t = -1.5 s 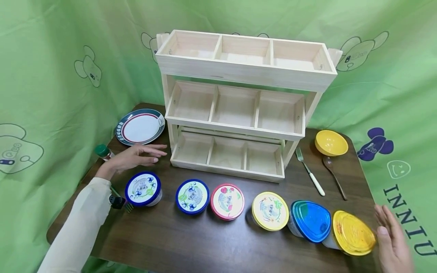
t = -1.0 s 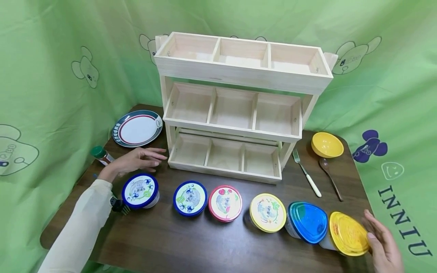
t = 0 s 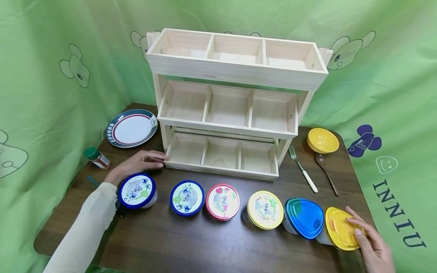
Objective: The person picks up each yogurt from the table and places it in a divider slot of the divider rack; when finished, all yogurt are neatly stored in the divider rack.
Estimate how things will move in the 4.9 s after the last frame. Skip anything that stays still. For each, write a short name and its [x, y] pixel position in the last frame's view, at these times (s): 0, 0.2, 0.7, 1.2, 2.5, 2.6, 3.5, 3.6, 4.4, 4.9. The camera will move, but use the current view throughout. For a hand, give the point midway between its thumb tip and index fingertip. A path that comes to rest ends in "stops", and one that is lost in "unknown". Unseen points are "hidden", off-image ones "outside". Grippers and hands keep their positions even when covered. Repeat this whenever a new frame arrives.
yogurt cup with yellow triangular lid: [342, 228] [342, 228] [343, 226] [342, 225] [369, 186] [366, 181] [344, 144] [342, 140] [317, 120] [303, 112]
right hand: [356, 225] [356, 226] [356, 225] [358, 223] [392, 180] [389, 175] [368, 135] [367, 131] [341, 109] [326, 103]

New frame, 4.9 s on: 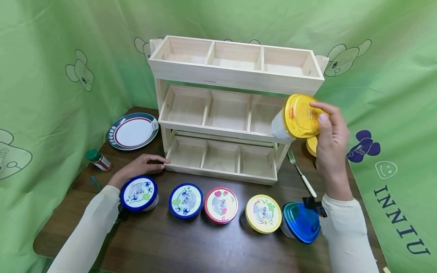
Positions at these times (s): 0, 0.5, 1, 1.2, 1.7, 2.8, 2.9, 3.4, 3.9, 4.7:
yogurt cup with yellow triangular lid: [300, 117] [290, 113] [282, 114] [280, 114] stops
right hand: [322, 108] [309, 105] [299, 106] [296, 106] [290, 107] [366, 131] [375, 139] [390, 177] [372, 202] [352, 212]

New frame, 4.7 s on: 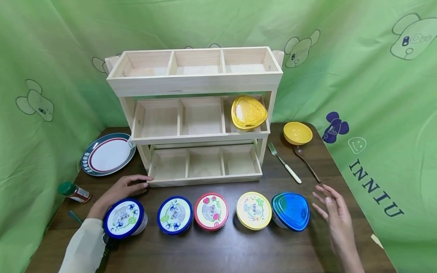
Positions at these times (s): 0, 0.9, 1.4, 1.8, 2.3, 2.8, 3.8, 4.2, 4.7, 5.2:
yogurt cup with blue triangular lid: [290, 211] [290, 211] [290, 211] [290, 211] [289, 210] [290, 210] [306, 192] [306, 179] [313, 170] [317, 160]
right hand: [331, 192] [312, 199] [309, 201] [306, 202] [302, 206] [303, 203] [323, 186] [324, 173] [333, 162] [340, 152]

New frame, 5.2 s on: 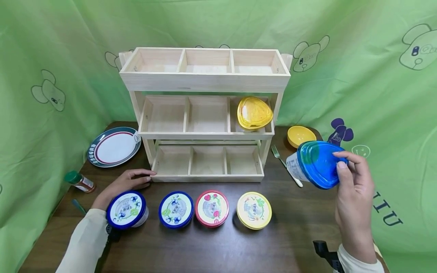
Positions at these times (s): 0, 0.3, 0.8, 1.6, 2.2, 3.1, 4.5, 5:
yogurt cup with blue triangular lid: [320, 164] [318, 154] [311, 140] [289, 126] [256, 116] [211, 115] [205, 113] [206, 114]
right hand: [343, 157] [342, 146] [333, 132] [313, 117] [277, 105] [224, 107] [212, 106] [212, 108]

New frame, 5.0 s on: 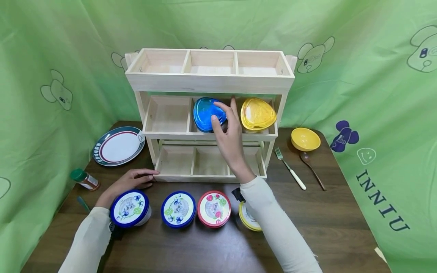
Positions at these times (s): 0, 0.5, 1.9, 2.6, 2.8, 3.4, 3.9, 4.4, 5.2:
yogurt cup with round yellow-rimmed lid: [249, 217] [249, 217] [249, 217] [249, 217] [249, 217] [249, 217] [258, 210] [268, 206] [294, 177]
right hand: [215, 109] [227, 111] [318, 151] [303, 187] [295, 193] [273, 206] [268, 210] [281, 206] [318, 176]

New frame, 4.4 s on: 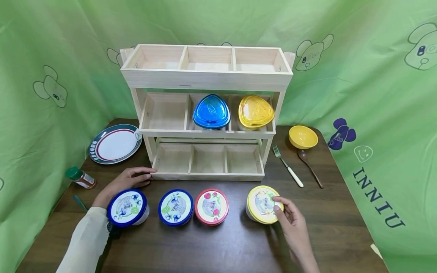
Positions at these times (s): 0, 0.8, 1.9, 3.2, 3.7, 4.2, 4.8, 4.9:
yogurt cup with round yellow-rimmed lid: [265, 205] [298, 174] [287, 137] [206, 102] [179, 99] [163, 103] [161, 108] [162, 109]
right hand: [278, 204] [315, 174] [304, 132] [222, 96] [195, 93] [176, 98] [171, 104] [172, 105]

